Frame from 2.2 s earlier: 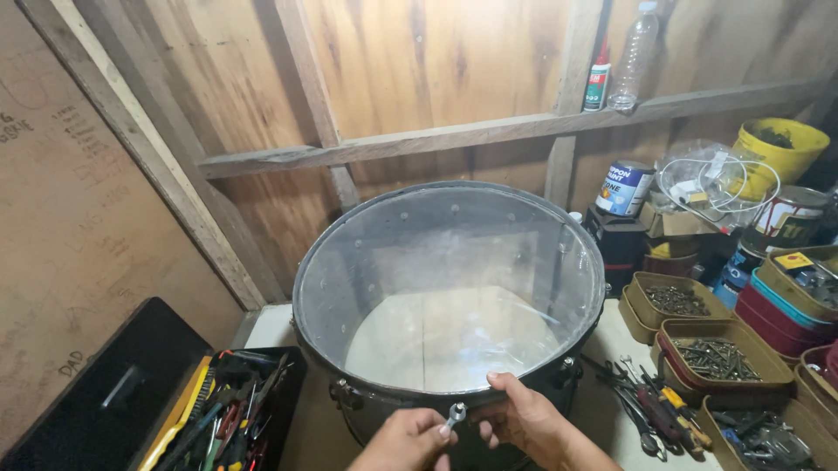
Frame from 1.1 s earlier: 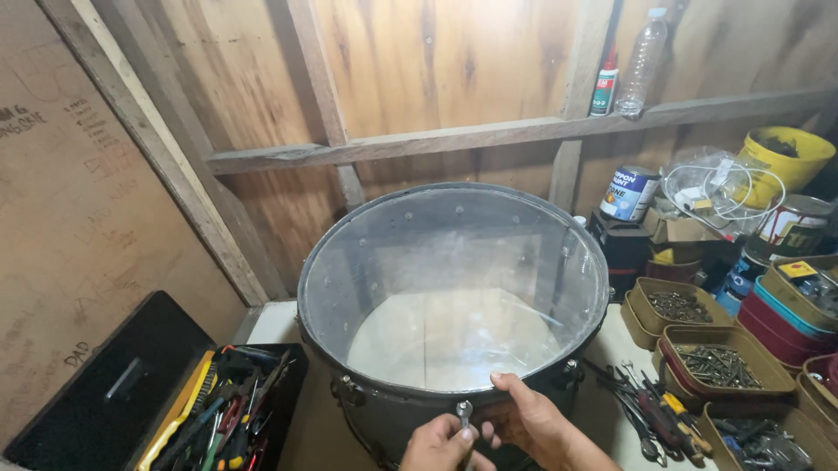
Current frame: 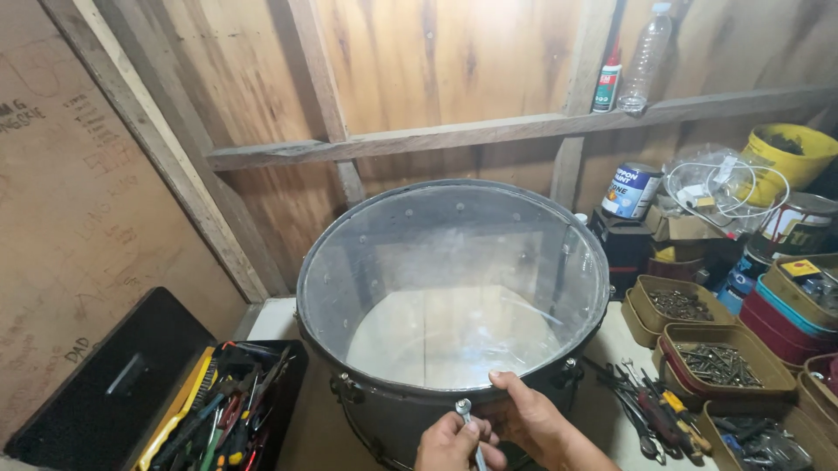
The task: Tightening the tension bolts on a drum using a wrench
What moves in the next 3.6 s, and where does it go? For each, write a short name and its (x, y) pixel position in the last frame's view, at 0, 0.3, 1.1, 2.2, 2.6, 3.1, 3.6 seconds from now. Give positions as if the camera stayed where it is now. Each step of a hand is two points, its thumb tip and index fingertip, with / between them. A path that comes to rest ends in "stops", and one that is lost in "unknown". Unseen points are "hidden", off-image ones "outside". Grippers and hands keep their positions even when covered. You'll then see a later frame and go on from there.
small silver wrench: (473, 436) (449, 415) (456, 418) (473, 431) (448, 414) (468, 428) (446, 414)
left hand: (476, 422)/(489, 433) (453, 417)/(464, 434) (462, 420)/(473, 435) (477, 428)/(488, 431) (449, 417)/(456, 436) (472, 425)/(483, 433) (447, 414)/(449, 437)

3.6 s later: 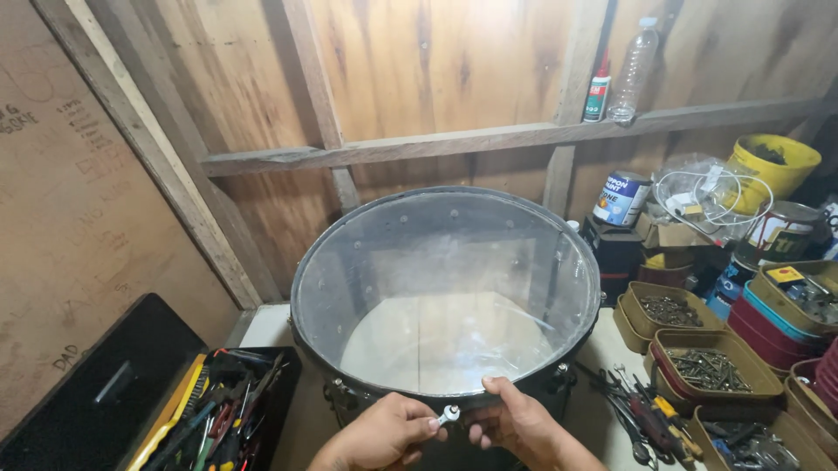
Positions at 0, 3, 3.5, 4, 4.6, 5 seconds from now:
small silver wrench: (440, 420) hidden hidden hidden (281, 354) (276, 336)
right hand: (485, 377)/(463, 409) (460, 265)/(442, 247) (484, 263)/(482, 246) (587, 280)/(596, 285) (568, 342)/(580, 360) (562, 391)/(562, 410)

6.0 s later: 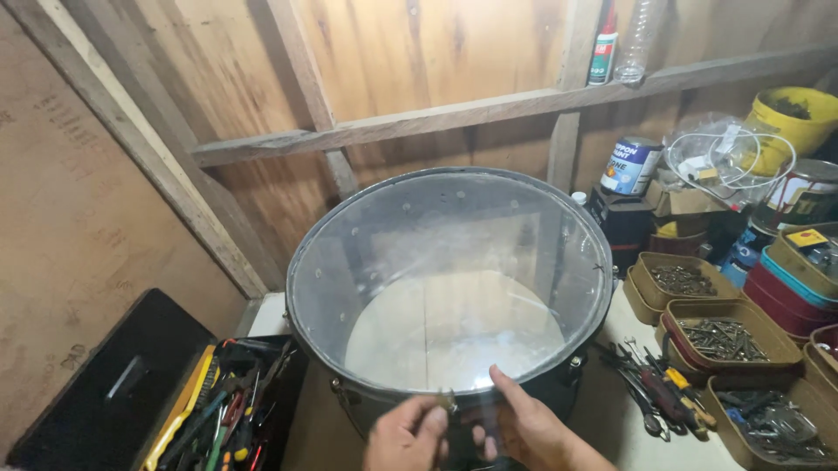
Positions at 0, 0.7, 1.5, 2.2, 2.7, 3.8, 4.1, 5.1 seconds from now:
small silver wrench: (443, 413) (445, 330) stops
left hand: (439, 410)/(447, 407) (462, 295)/(447, 280) (463, 294)/(451, 279) (457, 290)/(451, 280) (456, 289)/(452, 281) (456, 290)/(454, 281) (457, 288)/(454, 281) (430, 322)/(442, 320)
right hand: (491, 370)/(459, 418) (464, 316)/(476, 292) (478, 296)/(498, 278) (492, 310)/(506, 287) (488, 301)/(506, 288) (493, 300)/(509, 286) (494, 297)/(509, 285) (500, 297)/(507, 290)

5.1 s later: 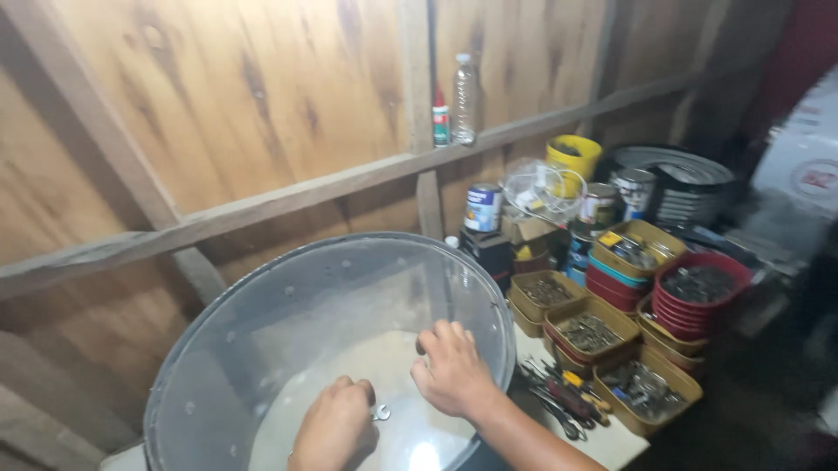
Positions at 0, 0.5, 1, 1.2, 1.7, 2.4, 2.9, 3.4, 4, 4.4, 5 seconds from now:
small silver wrench: (377, 415) (388, 467) outside outside outside outside outside outside outside outside outside
left hand: (354, 416)/(366, 407) (357, 401)/(354, 396) outside outside outside outside outside outside outside outside outside
right hand: (420, 361)/(425, 352) (417, 373)/(417, 370) (454, 461)/outside (434, 458)/outside (433, 465)/outside (432, 468)/outside (431, 468)/outside (430, 467)/outside (430, 465)/outside stops

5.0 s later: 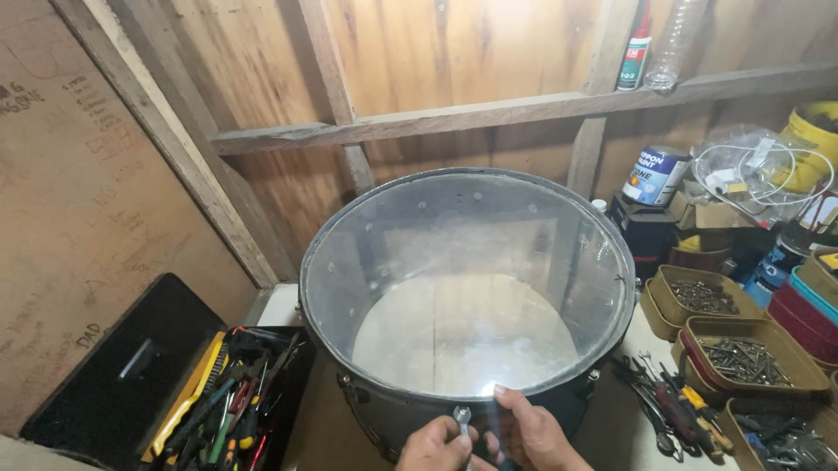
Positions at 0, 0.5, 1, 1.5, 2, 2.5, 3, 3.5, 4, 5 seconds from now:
left hand: (469, 435)/(476, 440) (454, 426)/(468, 433) (475, 427)/(481, 441) (456, 424)/(469, 438) (473, 432)/(481, 442) (457, 423)/(471, 436) (467, 433)/(475, 441) (451, 419)/(470, 433) (472, 431)/(484, 440) unknown
right hand: (496, 386)/(491, 428) (496, 384)/(487, 425) (495, 386)/(493, 427) (495, 385)/(482, 422) (494, 385)/(488, 428) (495, 384)/(480, 422) (493, 384)/(483, 420) (497, 385)/(474, 432) (495, 384)/(491, 430) (493, 381)/(485, 425)

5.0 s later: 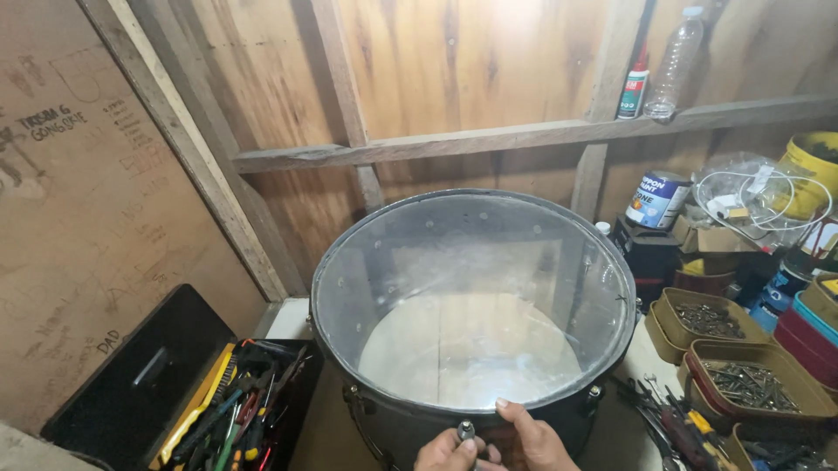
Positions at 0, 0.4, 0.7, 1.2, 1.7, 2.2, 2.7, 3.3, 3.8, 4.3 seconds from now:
small silver wrench: (462, 435) (460, 432) (455, 432) (445, 325) (443, 332) (451, 330) (453, 332) (442, 315) hidden hidden
right hand: (497, 398)/(489, 441) (496, 396)/(488, 447) (497, 398)/(471, 439) (503, 355)/(507, 353) (499, 345)/(514, 329) (507, 341)/(521, 332) (564, 342)/(598, 323) (581, 362)/(604, 408) (586, 392)/(616, 440) (536, 407)/(523, 425)

